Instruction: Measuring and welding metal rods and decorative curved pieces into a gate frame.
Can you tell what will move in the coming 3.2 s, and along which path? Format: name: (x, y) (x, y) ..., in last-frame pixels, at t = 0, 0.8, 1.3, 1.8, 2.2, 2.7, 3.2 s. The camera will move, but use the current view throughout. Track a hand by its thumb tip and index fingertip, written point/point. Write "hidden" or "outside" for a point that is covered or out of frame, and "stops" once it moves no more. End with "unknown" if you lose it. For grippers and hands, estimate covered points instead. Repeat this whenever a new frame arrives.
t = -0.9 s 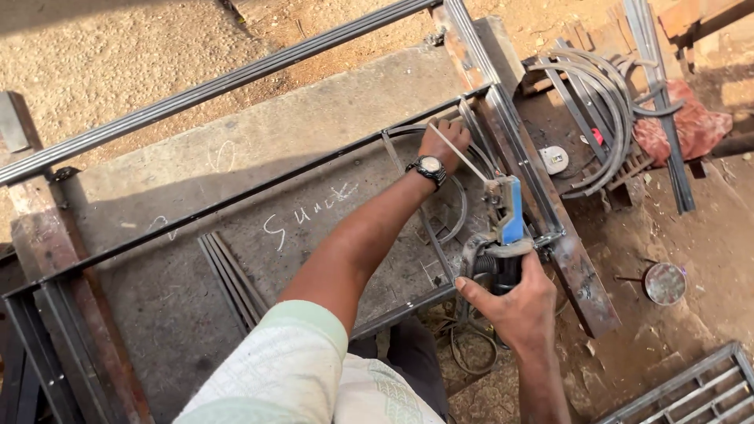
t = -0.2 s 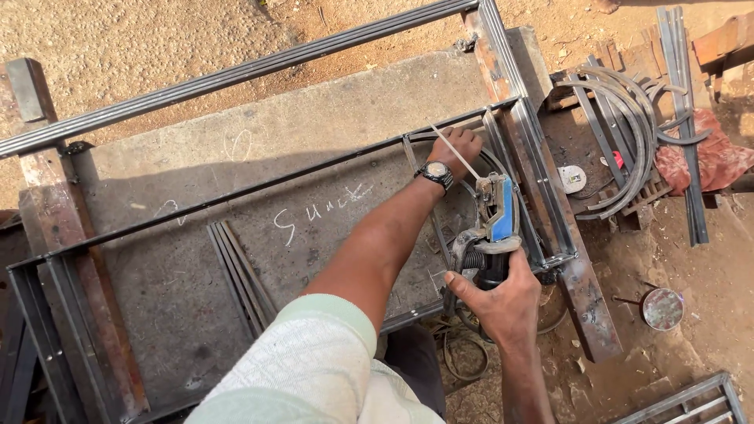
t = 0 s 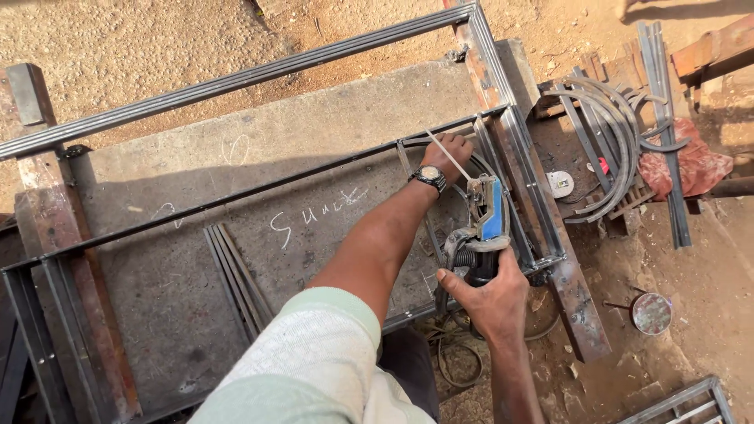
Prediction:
blue and black welding electrode holder: (485, 221) (539, 239) (538, 241) (552, 255) (568, 237) (514, 190) (506, 189)
large curved metal piece: (488, 168) (503, 200) (505, 200) (507, 206) (505, 201) (455, 158) (451, 157)
left hand: (461, 154)/(466, 149) (481, 177)/(459, 155) (481, 185)/(461, 167) (438, 136)/(442, 152) (434, 137)/(434, 151) (422, 149)/(424, 151) (434, 163)/(432, 149)
right hand: (441, 274)/(482, 245) (479, 279)/(517, 263) (479, 285)/(517, 268) (496, 296)/(529, 275) (520, 286)/(547, 260) (507, 246)/(520, 207) (506, 243)/(514, 206)

